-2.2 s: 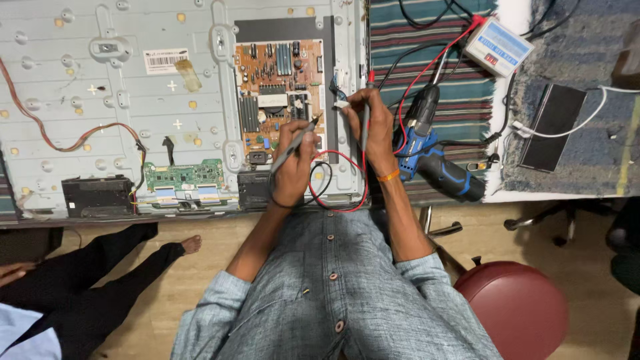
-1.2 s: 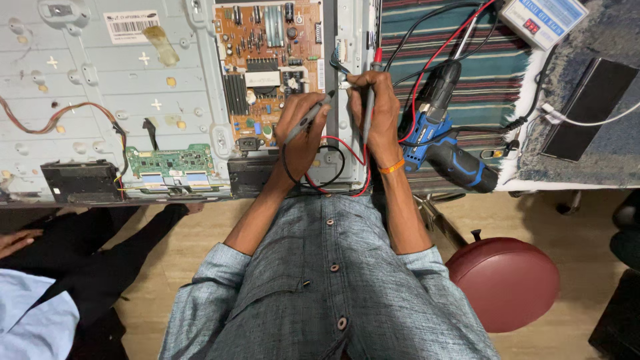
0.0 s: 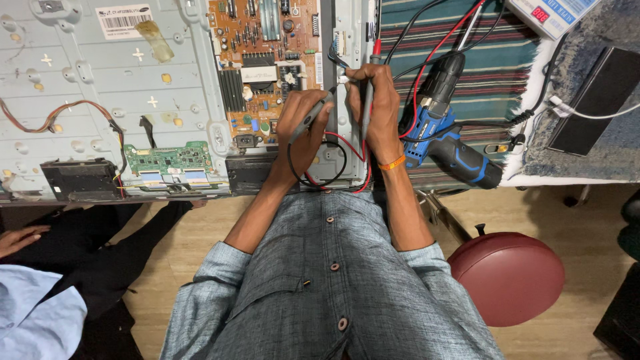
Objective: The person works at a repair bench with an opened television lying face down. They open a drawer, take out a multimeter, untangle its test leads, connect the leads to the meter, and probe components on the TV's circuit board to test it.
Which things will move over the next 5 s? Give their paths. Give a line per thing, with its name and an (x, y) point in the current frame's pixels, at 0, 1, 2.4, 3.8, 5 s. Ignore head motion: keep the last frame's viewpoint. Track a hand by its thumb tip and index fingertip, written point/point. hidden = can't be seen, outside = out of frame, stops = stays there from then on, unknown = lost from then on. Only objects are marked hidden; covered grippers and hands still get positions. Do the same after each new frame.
grey test probe with red tip and lead: (369, 97) (368, 138) (241, 128) (314, 124) (318, 125)
grey test probe with black tip and lead: (314, 113) (326, 139) (405, 118) (365, 99) (353, 97)
white connector with blue and black wires: (343, 79) (335, 53) (335, 53) (345, 82) (338, 82)
left hand: (329, 106)/(325, 96) (342, 132)/(339, 108) (256, 102)/(251, 93) (334, 112)/(327, 101) (336, 113)/(330, 99)
right hand: (352, 84)/(361, 75) (352, 128)/(356, 116) (405, 90)/(412, 75) (348, 88)/(354, 77) (347, 88)/(350, 78)

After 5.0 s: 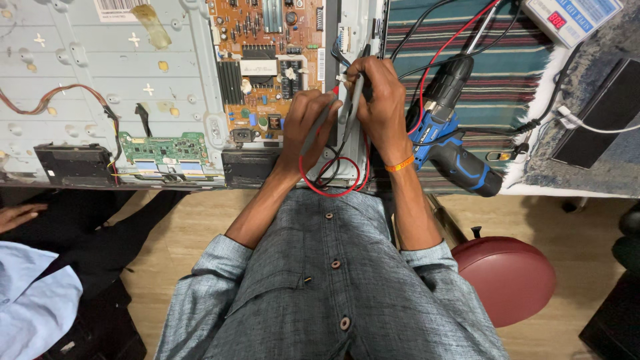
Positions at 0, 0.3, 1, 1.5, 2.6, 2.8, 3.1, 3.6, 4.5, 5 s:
grey test probe with black tip and lead: (356, 93) (356, 94) (383, 121) (374, 125) (358, 118) (356, 115) (357, 111) (361, 113) (377, 123) (378, 116)
right hand: (351, 83)/(355, 73) (352, 84)/(354, 75) (368, 105)/(379, 98) (355, 106)/(366, 100) (344, 106)/(352, 97) (341, 101)/(348, 96) (342, 96)/(347, 92) (346, 98)/(353, 95) (362, 110)/(373, 105) (367, 94)/(368, 81)

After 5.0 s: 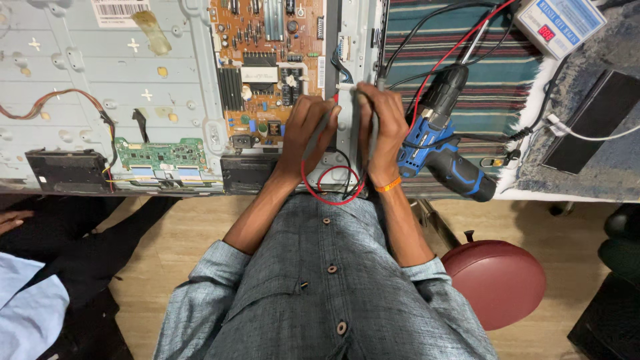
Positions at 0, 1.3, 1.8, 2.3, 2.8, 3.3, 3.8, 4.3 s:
grey test probe with red tip and lead: (320, 125) (322, 144) (323, 136) (318, 129) (317, 128) (322, 125) (321, 125) (316, 126)
grey test probe with black tip and lead: (374, 122) (386, 116) (370, 110) (365, 107) (364, 107) (364, 132) (358, 135) (353, 125)
left hand: (337, 114)/(332, 107) (338, 131)/(332, 118) (338, 123)/(334, 113) (338, 114)/(332, 108) (336, 114)/(332, 104) (338, 113)/(334, 104) (337, 112)/(334, 106) (332, 113)/(330, 103)
right hand: (364, 100)/(365, 88) (356, 103)/(372, 104) (358, 99)/(360, 97) (354, 101)/(356, 94) (352, 101)/(355, 89) (355, 118)/(364, 109) (347, 122)/(356, 115) (338, 114)/(348, 106)

